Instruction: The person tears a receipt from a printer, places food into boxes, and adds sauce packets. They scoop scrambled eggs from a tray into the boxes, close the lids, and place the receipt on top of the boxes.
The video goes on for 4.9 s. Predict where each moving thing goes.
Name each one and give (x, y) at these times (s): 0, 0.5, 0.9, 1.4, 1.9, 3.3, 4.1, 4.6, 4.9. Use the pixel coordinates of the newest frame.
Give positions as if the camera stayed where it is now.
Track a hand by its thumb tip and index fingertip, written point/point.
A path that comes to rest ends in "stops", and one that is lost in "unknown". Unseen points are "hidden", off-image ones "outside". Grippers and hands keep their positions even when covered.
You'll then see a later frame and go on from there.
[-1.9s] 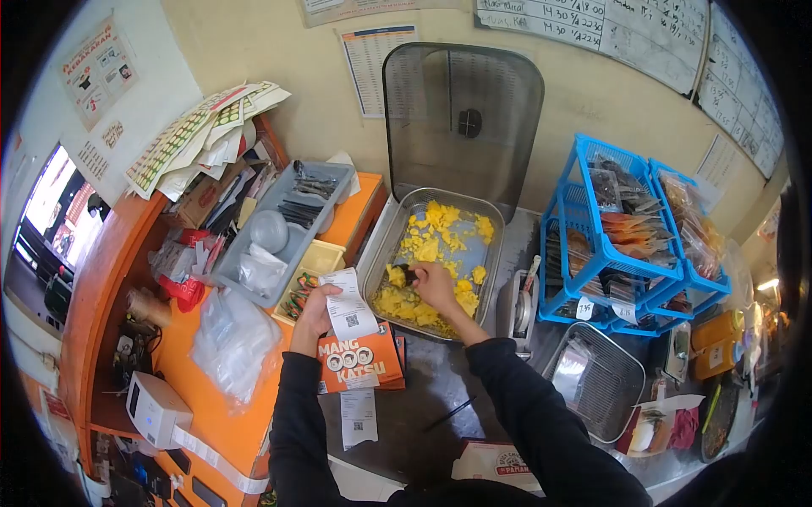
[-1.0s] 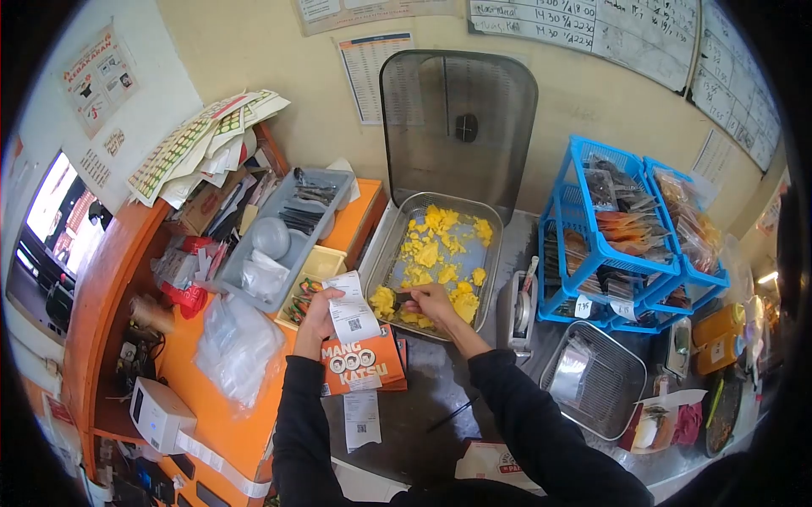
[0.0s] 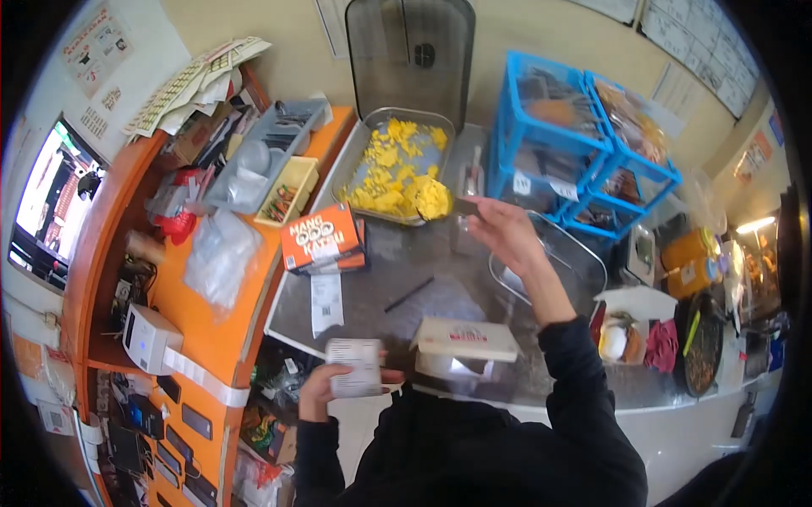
long white order receipt: (354, 368) (403, 338) (406, 333) (403, 330) (386, 322) (471, 303) (454, 331) (445, 332) (373, 338)
black serving scoop: (441, 200) (487, 371) (458, 330) (462, 330) (459, 233) (400, 202) stops
portion of scrambled egg: (430, 198) (475, 363) (443, 326) stops
orange sauce packet: hidden hidden hidden hidden hidden hidden (558, 113) (576, 118) (506, 401)
left hand: (347, 371)/(383, 354) (390, 340)/(415, 302) (396, 330)/(417, 292) (393, 326)/(417, 290) (382, 324)/(408, 295) (408, 273)/(479, 255) (383, 308)/(463, 271) (370, 314)/(455, 278) (298, 332)/(365, 283)
right hand: (484, 203)/(468, 199) (518, 379)/(508, 370) (467, 372)/(460, 349) (475, 372)/(468, 351) (507, 247)/(495, 231) (607, 205)/(606, 202) (568, 123)/(575, 119) (607, 118)/(608, 120) (522, 388)/(505, 383)

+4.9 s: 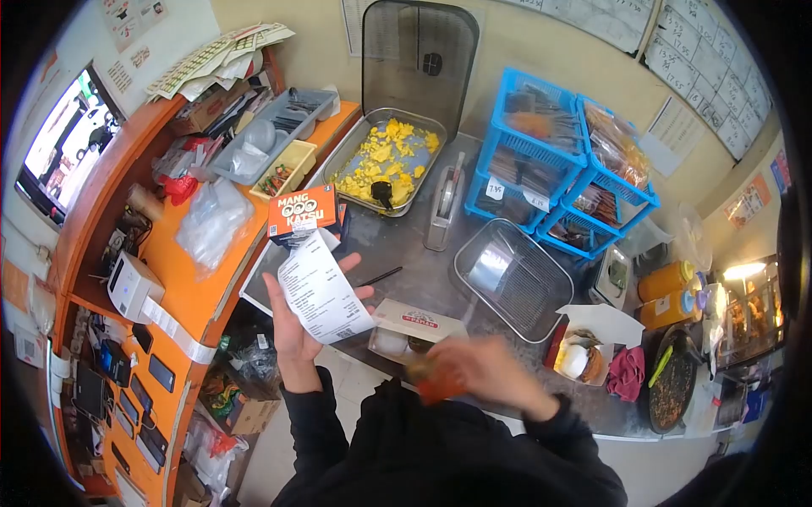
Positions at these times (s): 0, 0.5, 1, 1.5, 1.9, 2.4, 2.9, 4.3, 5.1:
long white order receipt: (321, 292) (330, 293) (344, 287) (338, 285) (338, 295) (339, 305) (362, 316) (408, 352) (414, 360)
cream takeaway box with red logo: (414, 333) (414, 333) (414, 333) (414, 333) (414, 333) (414, 333) (414, 333) (430, 309) (434, 310)
orange sauce packet: (438, 379) (423, 313) hidden hidden hidden hidden hidden hidden hidden
dark sauce packet: hidden hidden hidden hidden (595, 122) (425, 342) (419, 358) hidden hidden
left hand: (259, 272)/(324, 242) (271, 271)/(333, 244) (284, 267)/(340, 244) (279, 264)/(334, 239) (280, 270)/(338, 245) (285, 284)/(346, 262) (312, 287)/(376, 273) (407, 354)/(375, 317) (434, 347)/(405, 330)
right hand: (456, 370)/(438, 360) (436, 315)/(430, 305) (436, 356)/(434, 341) (586, 133)/(581, 131) (613, 114)/(618, 117) (434, 346)/(431, 333) (429, 366)/(428, 353) (474, 331)/(475, 321) (482, 316)/(481, 311)

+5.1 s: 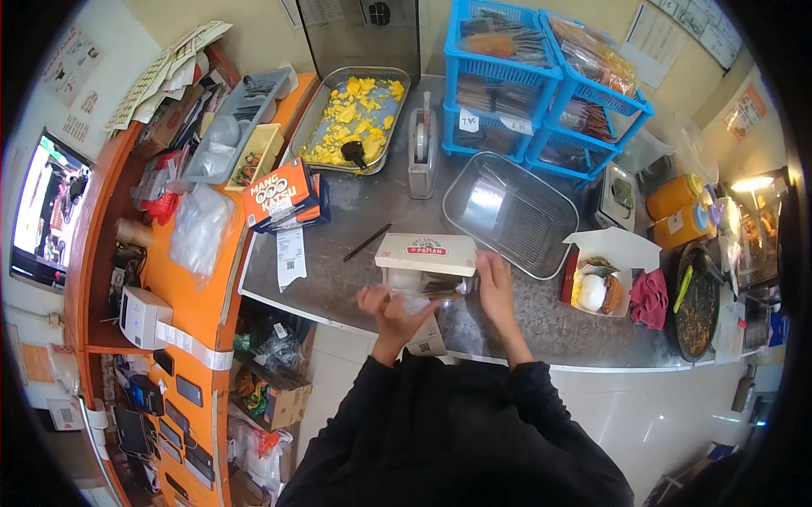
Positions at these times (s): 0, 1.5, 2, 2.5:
left hand: (437, 303)/(399, 292) (397, 238)/(381, 254) (410, 294)/(415, 249) (410, 295)/(424, 263)
right hand: (482, 261)/(480, 255) (457, 258)/(472, 252) (454, 289)/(456, 259) (458, 296)/(456, 286)

